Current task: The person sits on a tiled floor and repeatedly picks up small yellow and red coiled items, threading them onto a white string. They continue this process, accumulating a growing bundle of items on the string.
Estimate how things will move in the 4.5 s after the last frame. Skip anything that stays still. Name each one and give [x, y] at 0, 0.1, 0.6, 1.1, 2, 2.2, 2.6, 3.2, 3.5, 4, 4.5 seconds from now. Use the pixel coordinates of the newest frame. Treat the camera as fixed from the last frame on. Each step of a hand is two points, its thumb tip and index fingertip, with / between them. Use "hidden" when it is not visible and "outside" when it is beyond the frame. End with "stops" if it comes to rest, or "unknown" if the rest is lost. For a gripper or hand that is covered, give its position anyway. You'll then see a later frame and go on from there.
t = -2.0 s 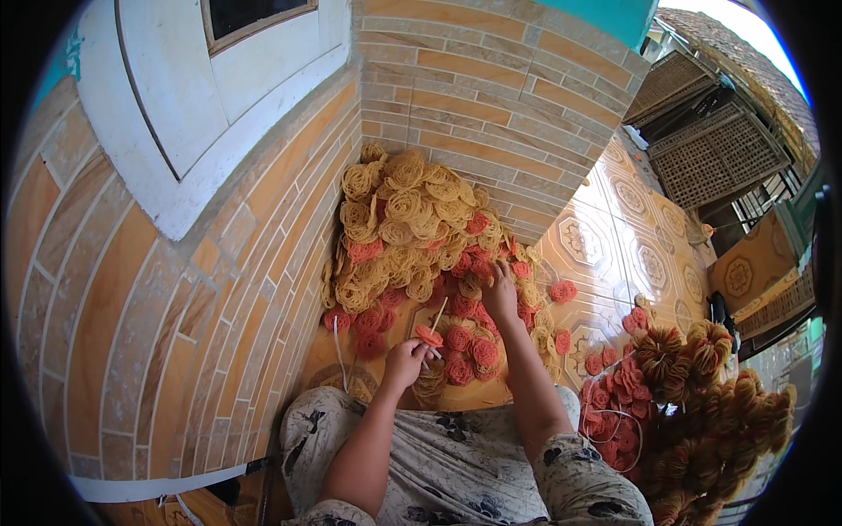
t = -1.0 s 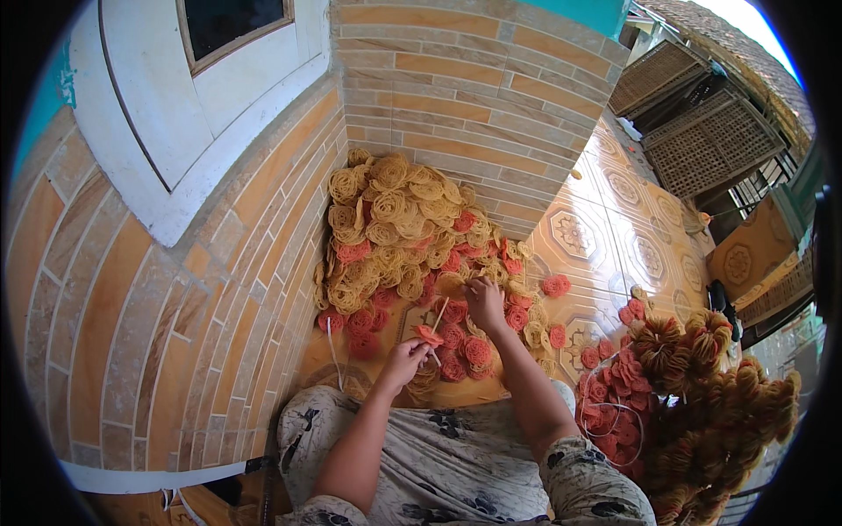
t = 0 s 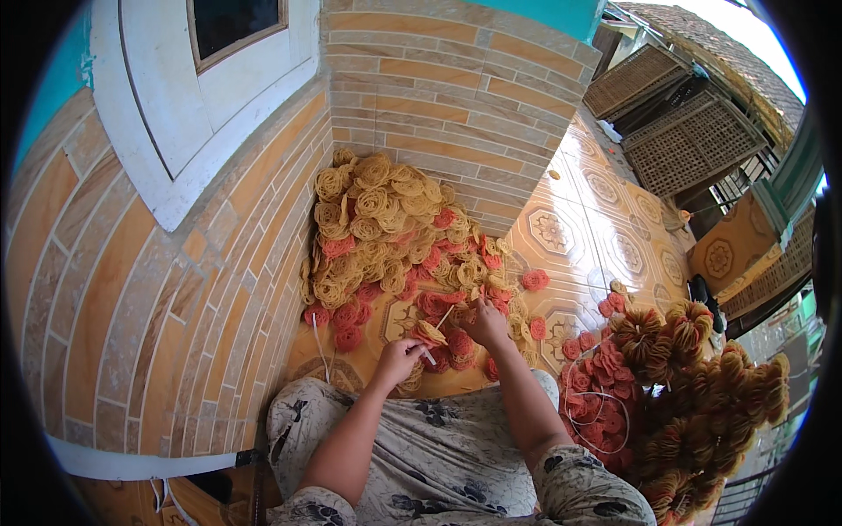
yellow coil: hidden hidden hidden hidden hidden hidden hidden hidden [457, 303] [444, 317] hidden
left hand: [424, 346]/[426, 346] [423, 346]/[426, 346] [423, 348]/[425, 348] [424, 351]/[424, 350] [423, 346]/[426, 346] [424, 345]/[425, 346] [424, 345]/[425, 346] [423, 344]/[424, 344] [425, 346]/[426, 345] [420, 342]/[420, 337] [406, 327]/[415, 333]
right hand: [458, 319]/[473, 311] [455, 323]/[470, 310] [456, 317]/[461, 314] [455, 327]/[465, 325] [473, 301]/[476, 296] [472, 295]/[474, 296] [461, 302]/[461, 298] [472, 304]/[458, 293] [471, 298]/[469, 280] [450, 304]/[449, 302] [469, 314]/[475, 303]

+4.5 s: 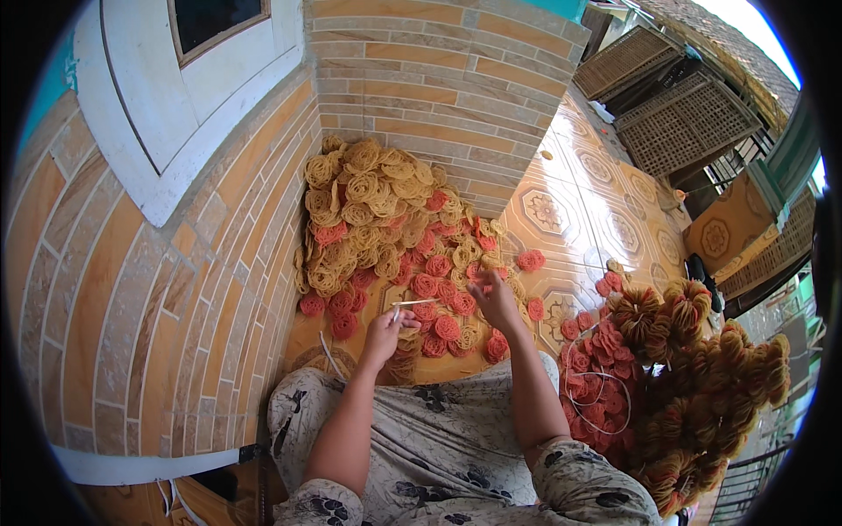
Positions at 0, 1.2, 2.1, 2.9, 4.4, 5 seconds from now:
yellow coil: hidden hidden [447, 290] [428, 321] hidden hidden
left hand: [402, 312]/[412, 318] [361, 300]/[364, 297] [424, 329]/[424, 325] [425, 328]/[421, 326] [415, 329]/[413, 326] [418, 327]/[417, 325]
right hand: [466, 297]/[471, 285] [439, 340]/[420, 323] [454, 291]/[458, 287] [485, 315]/[490, 299] [445, 297]/[451, 284] [446, 287]/[448, 287]

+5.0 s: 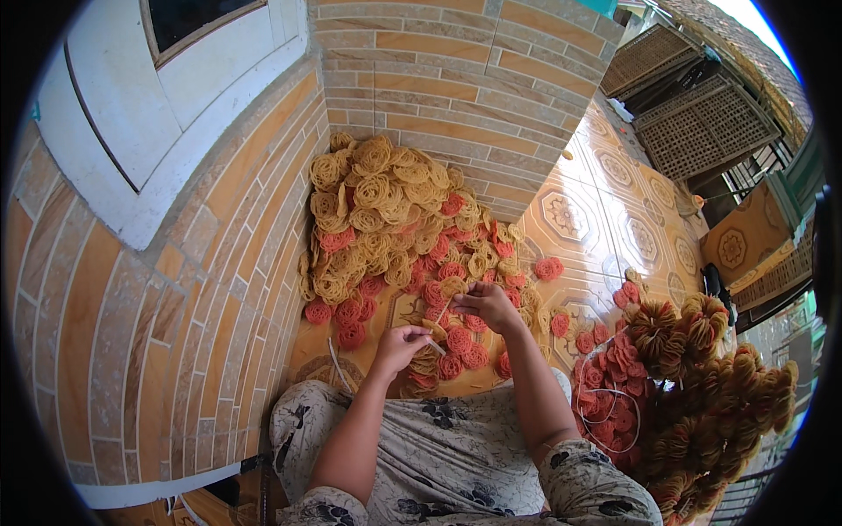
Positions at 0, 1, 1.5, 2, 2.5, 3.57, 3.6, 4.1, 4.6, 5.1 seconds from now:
red coil: hidden [444, 282] [431, 302] [431, 314] hidden hidden hidden hidden hidden hidden
left hand: [429, 337]/[427, 334] [427, 332]/[427, 328] [422, 325]/[424, 323] [421, 329]/[419, 326] [435, 338]/[434, 334] [435, 342]/[433, 330] [434, 345]/[431, 332] [410, 314]/[420, 316] [388, 314]/[389, 314] [399, 306]/[402, 308]
right hand: [459, 297]/[462, 297] [447, 293]/[447, 296] [458, 297]/[451, 287] [516, 282]/[517, 281] [479, 297]/[484, 298] [447, 303]/[446, 303] [448, 301]/[448, 302] [494, 284]/[496, 275] [431, 295]/[426, 302] [440, 292]/[442, 291]

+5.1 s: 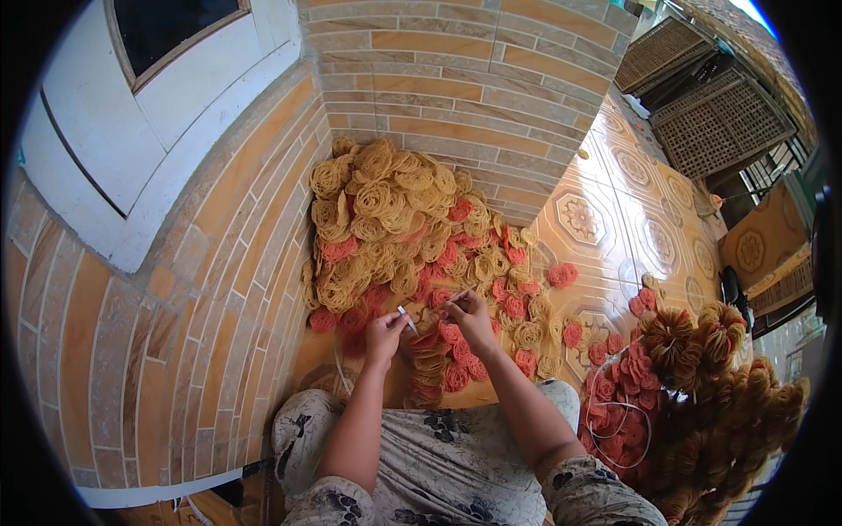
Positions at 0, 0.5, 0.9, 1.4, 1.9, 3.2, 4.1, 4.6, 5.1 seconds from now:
yellow coil: hidden hidden hidden hidden hidden [515, 304] [459, 301] [443, 324] hidden
left hand: [406, 314]/[410, 316] [421, 316]/[426, 317] [420, 316]/[425, 316] [415, 314]/[422, 316] [414, 315]/[419, 315] [421, 329]/[423, 334] [436, 343]/[438, 343] stops
right hand: [448, 301]/[450, 300] [444, 303]/[445, 303] [440, 305]/[443, 303] [435, 312]/[438, 308] [432, 315]/[435, 311] [505, 329]/[534, 306] [472, 308]/[472, 314] [468, 326]/[463, 315] [474, 299]/[466, 289]

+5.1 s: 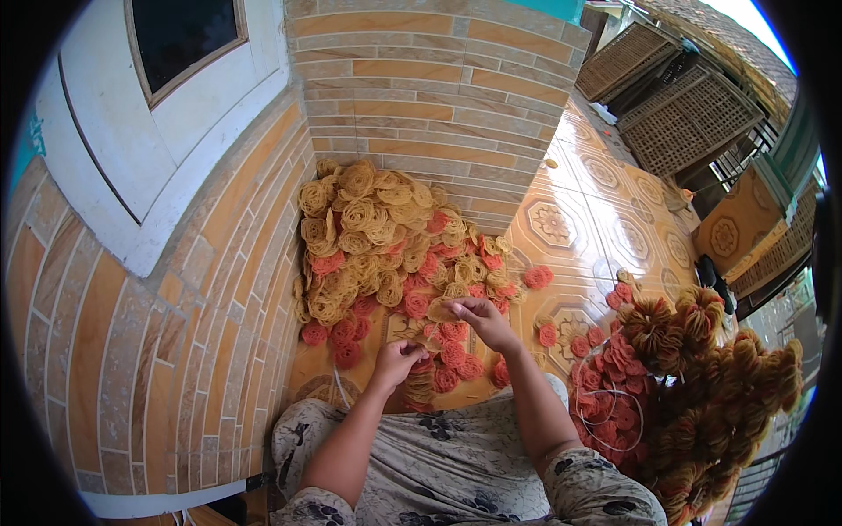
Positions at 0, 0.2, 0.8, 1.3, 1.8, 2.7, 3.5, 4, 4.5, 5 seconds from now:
yellow coil: [441, 310] [414, 333] hidden hidden hidden hidden hidden hidden hidden hidden
yellow coil: hidden hidden hidden hidden hidden hidden hidden hidden [456, 319] [437, 327]
right hand: [456, 303]/[448, 295] [445, 308]/[444, 298] [463, 291]/[464, 296] [458, 293]/[455, 303] [434, 325]/[434, 324] [458, 298]/[458, 301] [461, 306]/[466, 298] [457, 297]/[460, 299] [462, 309]/[468, 304] [455, 319]/[457, 317]

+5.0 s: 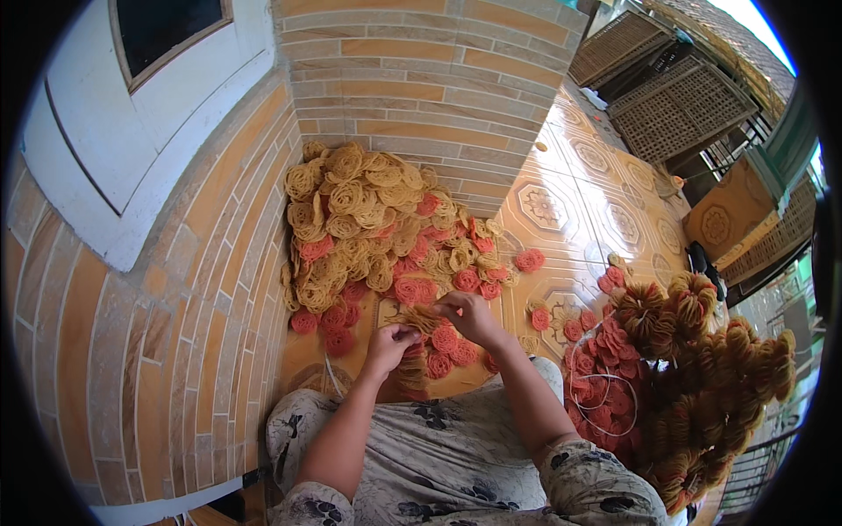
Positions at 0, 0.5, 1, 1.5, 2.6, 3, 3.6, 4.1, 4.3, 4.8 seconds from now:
yellow coil: hidden hidden hidden hidden [481, 301] [452, 297] hidden hidden hidden hidden
left hand: [416, 333]/[417, 333] [424, 337]/[423, 337] [425, 339]/[425, 340] [426, 338]/[424, 339] [424, 339]/[423, 340] [424, 339]/[423, 341] [411, 316]/[407, 302] [423, 328]/[421, 320] [422, 324]/[421, 315] [434, 323]/[424, 302]
right hand: [447, 303]/[449, 301] [504, 314]/[510, 304] [468, 313]/[472, 305] [473, 297]/[470, 292] [491, 293]/[494, 296] [463, 290]/[466, 292] [430, 314]/[428, 310] [432, 303]/[434, 302] [434, 298]/[436, 298] [423, 303]/[423, 299]

